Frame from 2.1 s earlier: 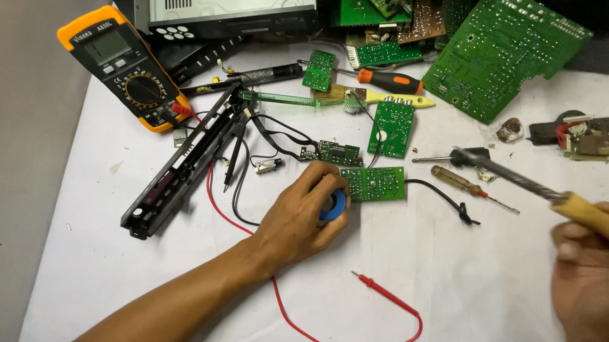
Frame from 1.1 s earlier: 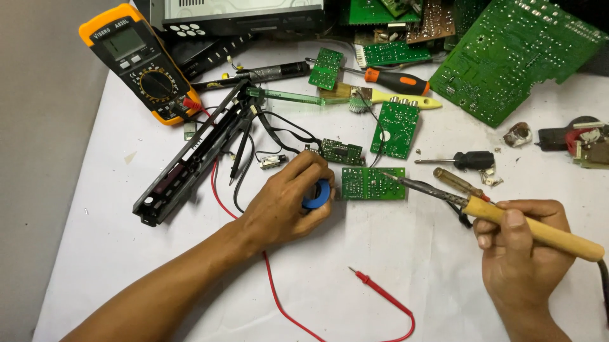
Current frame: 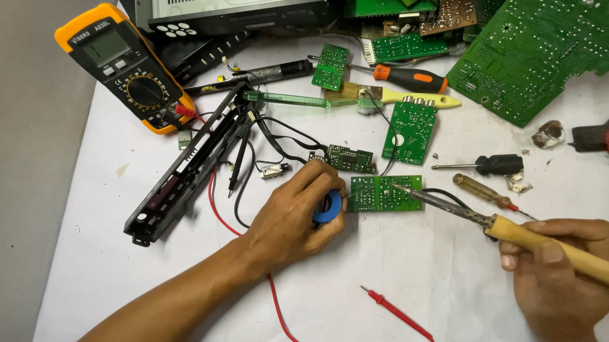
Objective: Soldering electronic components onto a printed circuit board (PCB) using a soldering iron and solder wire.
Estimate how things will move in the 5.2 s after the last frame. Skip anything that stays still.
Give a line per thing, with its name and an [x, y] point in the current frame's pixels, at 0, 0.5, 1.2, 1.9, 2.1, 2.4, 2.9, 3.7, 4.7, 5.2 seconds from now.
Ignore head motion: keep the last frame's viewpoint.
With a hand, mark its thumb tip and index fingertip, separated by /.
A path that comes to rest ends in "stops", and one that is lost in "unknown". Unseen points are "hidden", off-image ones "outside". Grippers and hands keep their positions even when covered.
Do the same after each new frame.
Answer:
soldering iron with wooden handle: [499, 227] [502, 228] [500, 231] [520, 225] [511, 234] [504, 239] [513, 238] [498, 243] [494, 242] [492, 242]
blue spool of solder wire: [325, 205] [324, 206] [324, 206] [332, 212] [334, 218] [340, 224] [324, 216] [338, 225] stops
left hand: [343, 205]/[341, 192] [340, 206]/[341, 199] [340, 206]/[341, 199] [350, 210]/[351, 198] [355, 216]/[354, 199] [359, 226]/[359, 203] [343, 216]/[345, 206] [357, 222]/[358, 204] stops
right hand: [549, 240]/[538, 234] [557, 235]/[540, 234] [552, 243]/[539, 236] [567, 239]/[553, 250] [566, 242]/[550, 242] [562, 245]/[549, 247] [559, 249]/[546, 240] [550, 251]/[539, 250] [547, 250]/[541, 247] [543, 250]/[540, 246]

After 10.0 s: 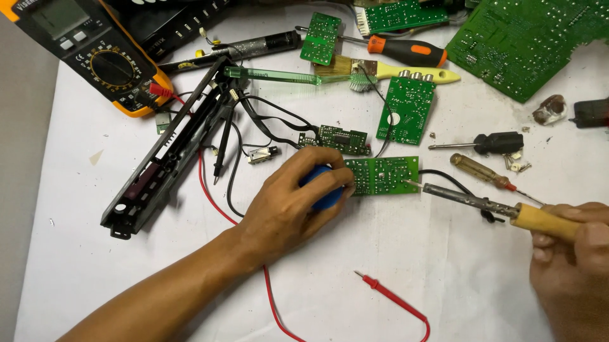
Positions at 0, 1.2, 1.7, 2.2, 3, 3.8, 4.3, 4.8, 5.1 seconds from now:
soldering iron with wooden handle: [523, 216] [536, 208] [511, 211] [499, 214] [492, 218] stops
blue spool of solder wire: [323, 188] [308, 171] [321, 187] [329, 195] stops
left hand: [351, 190]/[349, 179] [335, 174]/[332, 167] [342, 194]/[346, 180] [347, 202]/[353, 185] [345, 202]/[355, 183] [346, 201]/[356, 184] stops
right hand: [560, 238]/[565, 238] [566, 242]/[574, 236] [568, 219]/[551, 211] [556, 222]/[549, 221] [545, 224]/[536, 225] [545, 226]/[539, 226] [544, 226]/[536, 226] [545, 227]/[541, 225] [553, 224]/[543, 227]

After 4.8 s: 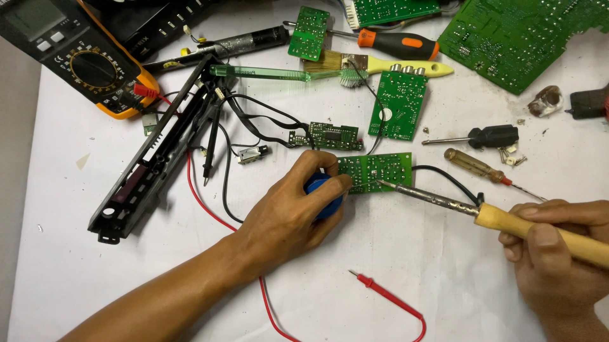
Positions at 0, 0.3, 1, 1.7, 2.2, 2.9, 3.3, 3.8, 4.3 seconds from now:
soldering iron with wooden handle: [486, 215] [489, 214] [489, 214] [488, 215] [493, 216] [499, 212] [497, 211] [513, 202] [540, 175]
blue spool of solder wire: [324, 196] [322, 194] [321, 194] [323, 195] [321, 195] [321, 193] [316, 189] [313, 187] [309, 187]
left hand: [339, 200]/[347, 183] [341, 198]/[346, 179] [340, 197]/[345, 179] [341, 201]/[347, 178] [341, 197]/[344, 179] [339, 197]/[343, 179] [338, 192]/[341, 176] [331, 182]/[333, 176] [332, 182]/[331, 176]
right hand: [541, 222]/[537, 220] [548, 219]/[539, 221] [545, 220]/[537, 220] [544, 221]/[536, 219] [546, 229]/[537, 230] [557, 224]/[547, 219] [555, 219]/[543, 220] [558, 221]/[554, 208] [604, 193]/[589, 184]

